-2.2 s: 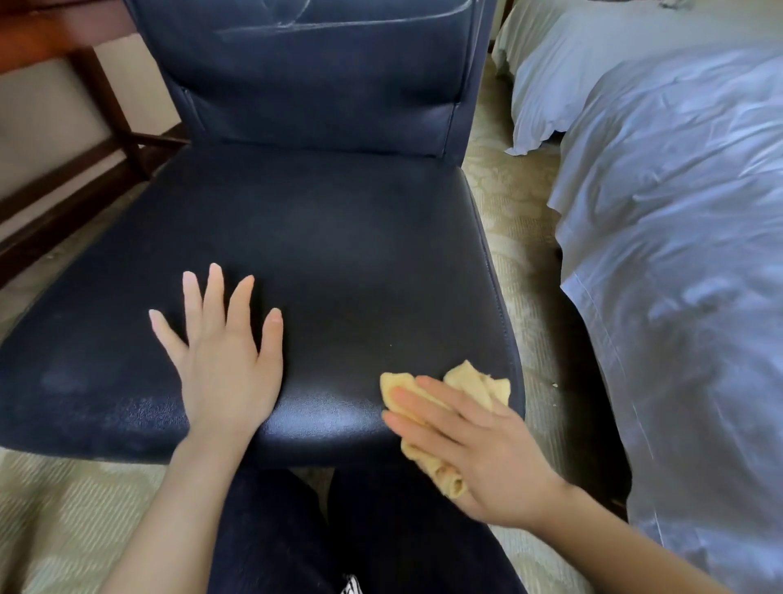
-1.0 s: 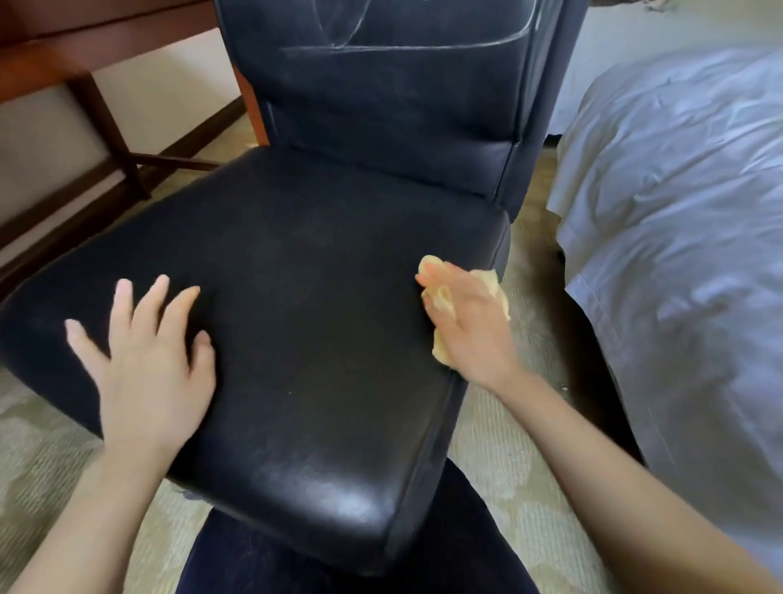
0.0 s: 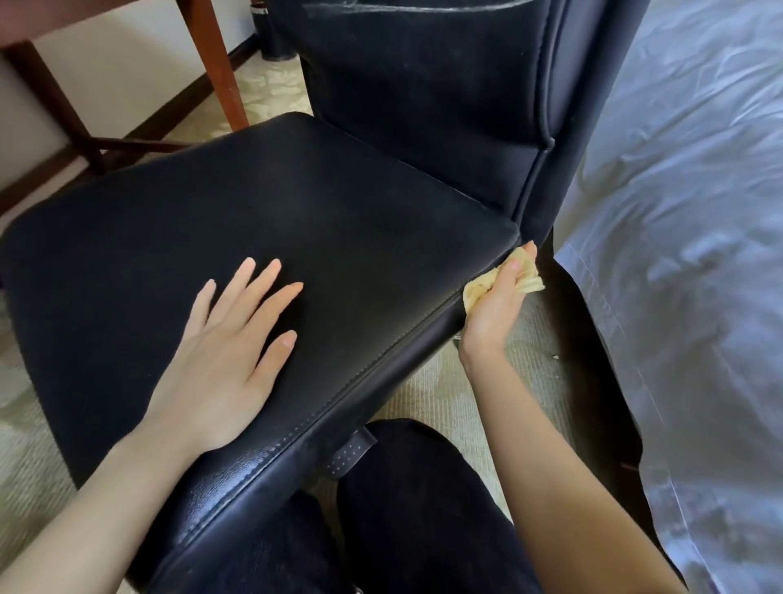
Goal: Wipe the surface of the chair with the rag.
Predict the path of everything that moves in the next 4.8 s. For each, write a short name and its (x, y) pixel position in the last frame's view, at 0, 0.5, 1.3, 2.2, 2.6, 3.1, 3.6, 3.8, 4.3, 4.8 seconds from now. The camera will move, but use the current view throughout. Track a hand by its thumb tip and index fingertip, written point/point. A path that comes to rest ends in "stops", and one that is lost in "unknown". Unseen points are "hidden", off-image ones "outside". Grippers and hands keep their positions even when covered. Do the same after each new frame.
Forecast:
yellow rag: (502, 280) (310, 452) (483, 263) (505, 240) (473, 302) (493, 251) (473, 271) (412, 366) (333, 528) (393, 399)
black leather office chair: (355, 220) (349, 226) (355, 226) (346, 217) (351, 221) (350, 217) (333, 226) (335, 228) (328, 240) (324, 240)
left hand: (290, 330)/(300, 279) (290, 333)/(295, 280) (280, 336)/(285, 284) (290, 329)/(287, 270) (294, 331)/(288, 272) (304, 316)/(293, 269) (326, 317)/(309, 263) (321, 315)/(308, 265) (309, 316)/(295, 268) (306, 321)/(296, 269)
right hand: (514, 259)/(527, 248) (253, 464)/(272, 396) (463, 254)/(459, 223) (495, 220)/(500, 232) (453, 288)/(447, 267) (482, 235)/(489, 226) (452, 273)/(473, 247) (386, 381)/(394, 327) outside/(257, 562) (376, 432)/(345, 413)

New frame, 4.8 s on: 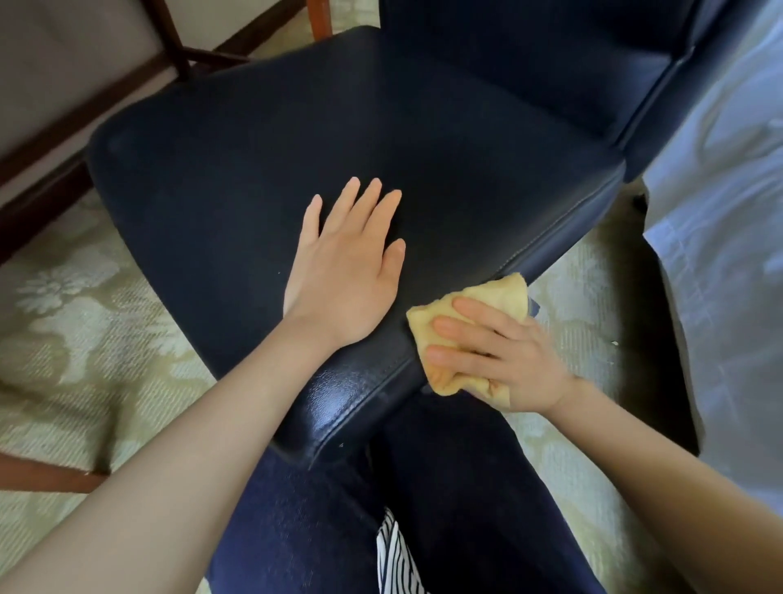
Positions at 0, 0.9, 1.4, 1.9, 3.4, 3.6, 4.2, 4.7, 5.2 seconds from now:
yellow rag: (471, 326) (585, 160) (470, 214) outside hidden hidden outside outside outside
black leather office chair: (428, 147) (446, 111) (428, 176) (428, 176) hidden hidden outside outside outside
left hand: (394, 232)/(391, 177) (438, 212)/(418, 162) (424, 183)/(390, 133) outside unknown
right hand: (445, 355)/(421, 329) (538, 140)/(534, 151) (410, 220)/(381, 217) outside unknown

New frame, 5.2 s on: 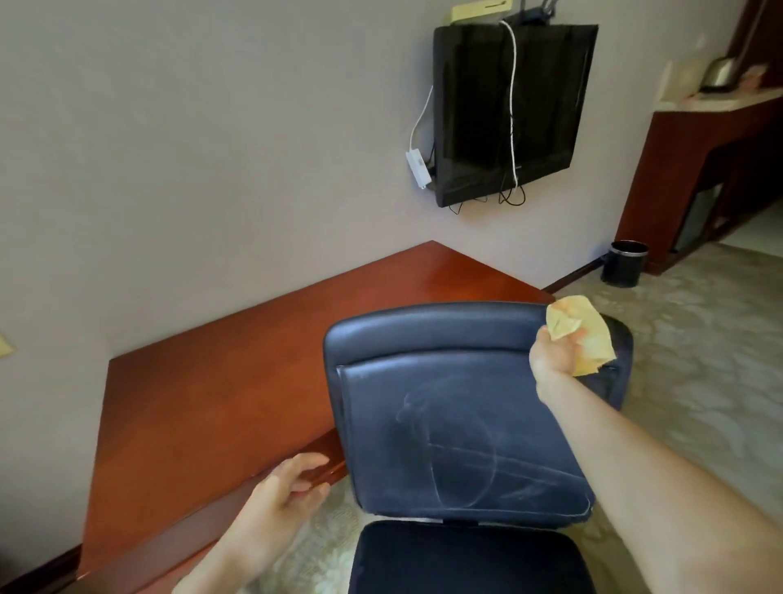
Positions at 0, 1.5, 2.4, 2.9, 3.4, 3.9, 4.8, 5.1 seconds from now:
yellow rag: (580, 333) (262, 430) outside outside (190, 539) (238, 428) (220, 508) (268, 385)
black leather office chair: (465, 472) (346, 495) outside outside outside outside outside outside
left hand: (326, 489)/(333, 466) (172, 512)/(148, 483) outside outside outside outside outside outside
right hand: (545, 325)/(573, 327) (237, 474)/(236, 424) outside outside outside/(167, 513) (209, 454)/(222, 422) (225, 553)/(184, 522) (255, 407)/(259, 381)

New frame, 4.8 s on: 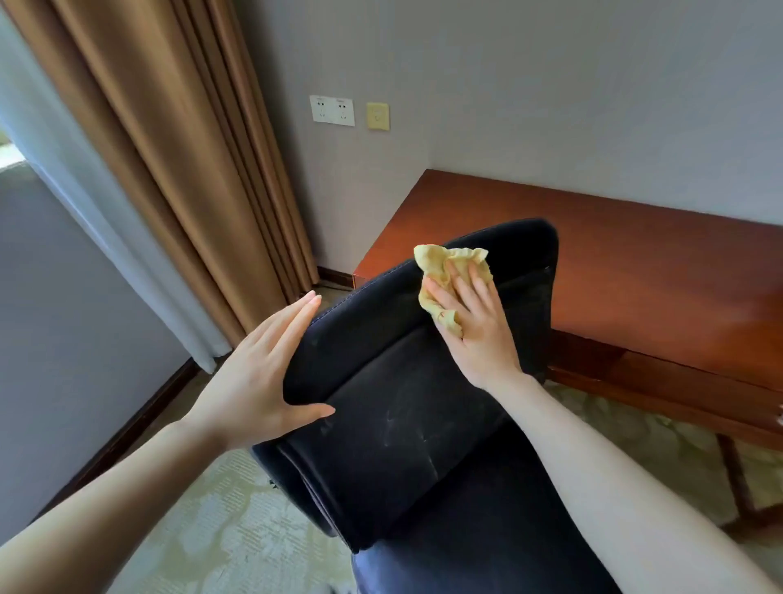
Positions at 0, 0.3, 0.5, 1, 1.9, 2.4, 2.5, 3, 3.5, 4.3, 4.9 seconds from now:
yellow rag: (450, 280) (533, 234) (551, 242) (380, 294) (426, 274) (315, 358) (318, 382) (360, 378) (366, 292) (348, 341) (505, 255)
black leather office chair: (440, 441) (451, 431) (446, 428) (435, 408) (420, 476) (419, 451) (422, 453) (433, 452) (430, 433) (435, 422) (406, 415)
left hand: (337, 410)/(317, 291) (340, 408)/(323, 298) (338, 400)/(322, 295) (303, 347)/(306, 296) (281, 469)/(262, 363) (273, 474)/(262, 368) (267, 475)/(261, 365) (257, 471)/(261, 369) (266, 463)/(262, 358) (241, 482)/(248, 387) (343, 382)/(351, 291)
right hand: (435, 308)/(429, 269) (512, 241)/(527, 228) (540, 232)/(559, 230) (348, 318)/(345, 284) (397, 298)/(416, 252) (279, 412)/(282, 350) (294, 435)/(279, 379) (342, 414)/(342, 362) (325, 311)/(334, 266) (338, 378)/(319, 335) (487, 255)/(512, 237)

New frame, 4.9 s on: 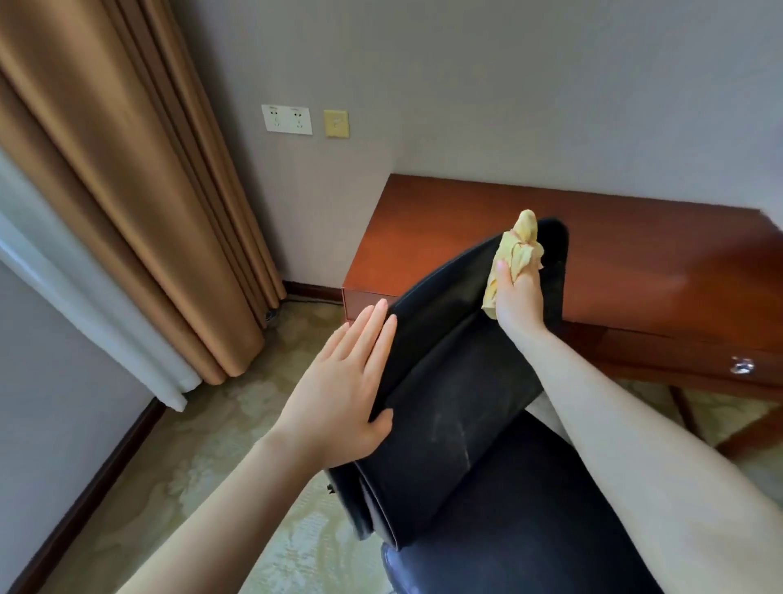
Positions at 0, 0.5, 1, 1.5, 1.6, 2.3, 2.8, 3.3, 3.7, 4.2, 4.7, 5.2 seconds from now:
yellow rag: (515, 257) (457, 296) (425, 320) (516, 276) (543, 267) (616, 243) (442, 328) (567, 299) (645, 304) (616, 292) (511, 312) (574, 344)
black leather office chair: (471, 429) (474, 424) (516, 408) (516, 398) (520, 395) (519, 365) (539, 372) (525, 371) (525, 365) (510, 343) (518, 334) (495, 343)
left hand: (396, 405)/(395, 311) (398, 404)/(405, 300) (400, 372)/(420, 276) (422, 334)/(447, 250) (426, 330)/(455, 248) (437, 307)/(472, 244) (431, 309)/(464, 252) (436, 315)/(464, 261) (443, 312)/(466, 260) (446, 305)/(471, 254) (454, 295)/(490, 249) (448, 300)/(489, 250)
right hand: (500, 259)/(519, 239) (428, 315)/(448, 278) (402, 354)/(408, 305) (503, 292)/(503, 256) (525, 282)/(530, 246) (596, 240)/(622, 223) (429, 342)/(420, 318) (556, 326)/(554, 286) (639, 298)/(656, 301) (600, 287)/(627, 286) (484, 316)/(512, 298) (568, 331)/(582, 343)

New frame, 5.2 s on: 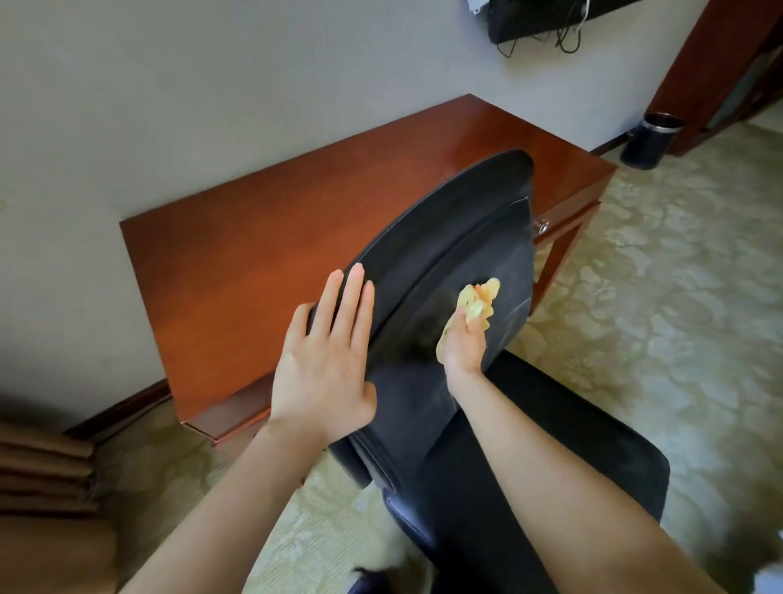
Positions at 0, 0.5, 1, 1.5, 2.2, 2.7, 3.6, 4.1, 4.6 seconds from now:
yellow rag: (471, 311) (396, 341) (441, 288) (306, 308) (371, 420) (457, 287) (443, 353) (514, 261) (471, 342)
black leather office chair: (440, 392) (487, 382) (500, 381) (467, 374) (489, 386) (478, 379) (489, 334) (475, 345) (493, 359)
left hand: (354, 380)/(354, 291) (350, 384)/(355, 294) (318, 434)/(303, 344) (298, 500)/(271, 412) (322, 452)/(306, 382) (413, 393)/(411, 325) (421, 342)/(434, 301) (421, 334)/(439, 294) (424, 333)/(442, 292)
right hand: (462, 306)/(472, 303) (386, 376)/(379, 333) (423, 288)/(434, 249) (323, 339)/(266, 314) (379, 426)/(347, 447) (446, 319)/(444, 275) (441, 360)/(431, 337) (504, 279)/(510, 248) (457, 353)/(469, 323)

